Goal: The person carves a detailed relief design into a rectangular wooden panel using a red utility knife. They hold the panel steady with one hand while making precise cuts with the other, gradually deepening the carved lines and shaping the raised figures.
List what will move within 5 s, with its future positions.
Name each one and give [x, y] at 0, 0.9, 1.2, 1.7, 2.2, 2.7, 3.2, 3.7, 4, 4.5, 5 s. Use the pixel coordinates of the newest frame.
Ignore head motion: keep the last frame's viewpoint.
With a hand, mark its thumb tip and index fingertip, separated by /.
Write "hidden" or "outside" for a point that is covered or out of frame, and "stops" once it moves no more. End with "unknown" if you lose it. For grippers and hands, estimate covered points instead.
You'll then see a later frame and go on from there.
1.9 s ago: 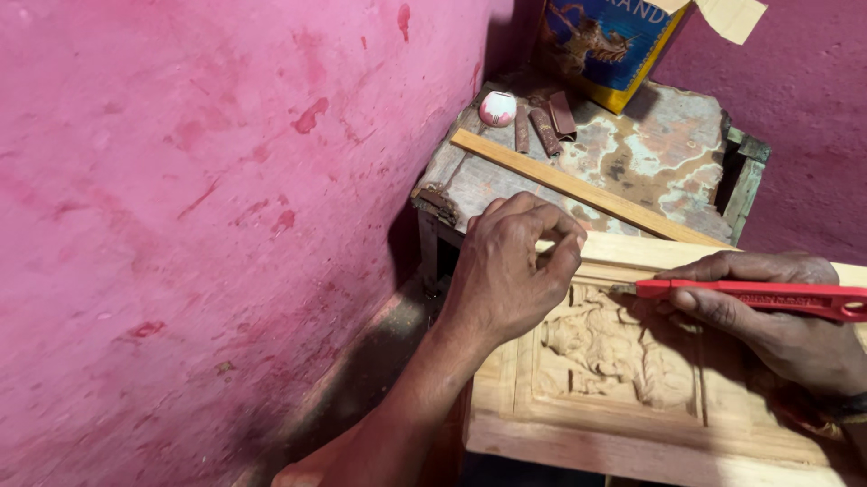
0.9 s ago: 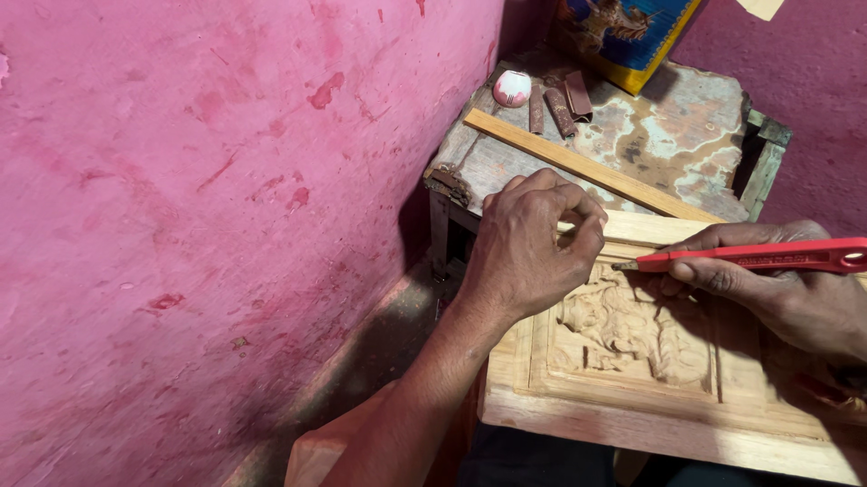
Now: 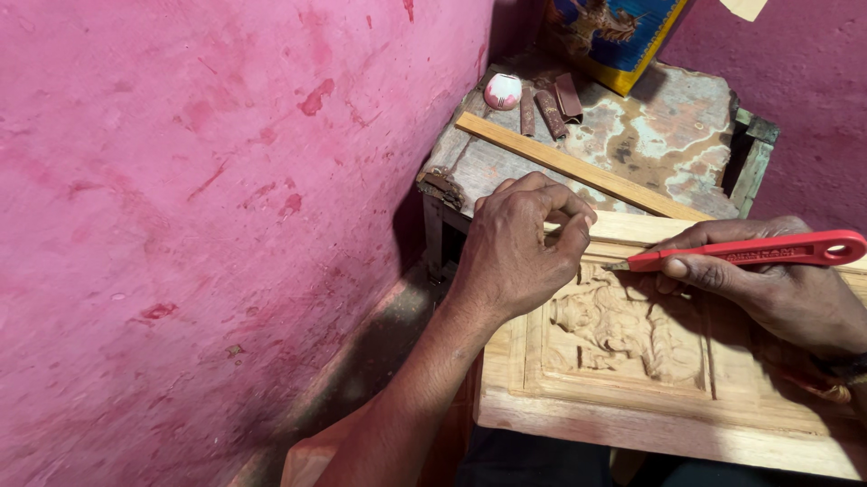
red utility knife: [745, 253] [725, 323] [750, 273] [744, 267] [724, 328] [766, 266] [746, 270] [743, 269] [744, 260] [743, 255] [746, 272]
right hand: [679, 265]/[652, 259] [649, 301]/[648, 282] [681, 273]/[661, 264] [672, 278]/[654, 269] [666, 319]/[661, 276] [726, 249]/[670, 264] [683, 275]/[667, 262] [679, 276]/[665, 258] [683, 261]/[664, 268] [686, 245]/[663, 255] [682, 273]/[667, 262]

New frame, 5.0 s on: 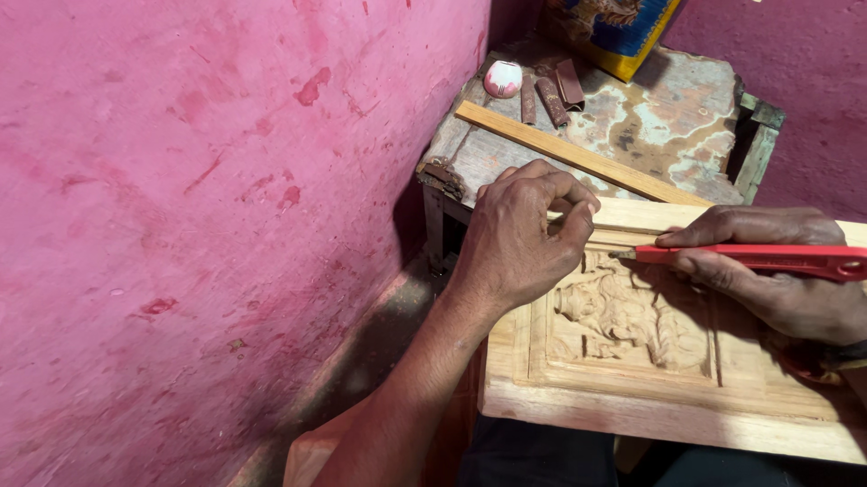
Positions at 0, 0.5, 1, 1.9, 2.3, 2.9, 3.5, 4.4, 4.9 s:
red utility knife: [752, 258] [753, 262] [745, 288] [814, 235] [833, 199] [782, 235] [762, 253] [760, 235] [766, 242]
carved rectangular wooden panel: [715, 325] [714, 327] [717, 329] [732, 311] [722, 329] [708, 323] stops
left hand: [584, 209]/[584, 212] [583, 209]/[582, 210] [586, 209]/[583, 210] [593, 204]/[593, 204] [599, 231]/[596, 214] [637, 259]/[616, 244] [634, 248]/[621, 234] [625, 237]/[604, 235] [617, 250]/[600, 248]
right hand: [687, 260]/[671, 250] [694, 266]/[674, 246] [651, 292]/[658, 270] [787, 217]/[756, 217] outside/[810, 202] [735, 242]/[707, 226] [710, 265]/[681, 252] [718, 246]/[703, 224] [748, 226]/[711, 236]

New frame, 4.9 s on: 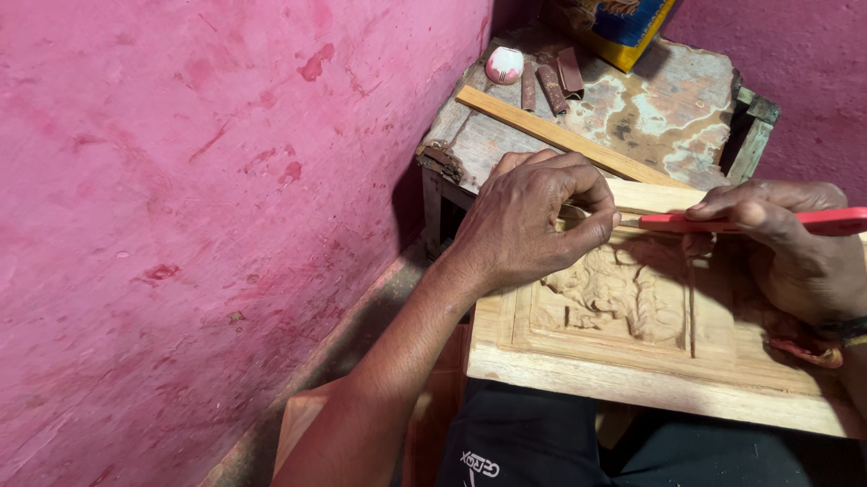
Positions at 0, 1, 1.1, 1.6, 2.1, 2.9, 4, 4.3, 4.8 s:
red utility knife: [756, 223] [759, 343] [758, 345] [753, 344] [746, 323] [740, 285] [731, 267] [728, 275] [733, 285]
right hand: [739, 207]/[703, 218] [724, 341]/[709, 322] [732, 343]/[721, 328] [703, 335]/[678, 320] [674, 329]/[675, 326] [672, 304]/[669, 311] [668, 303]/[649, 299] [664, 311]/[650, 307] [655, 316]/[647, 306]

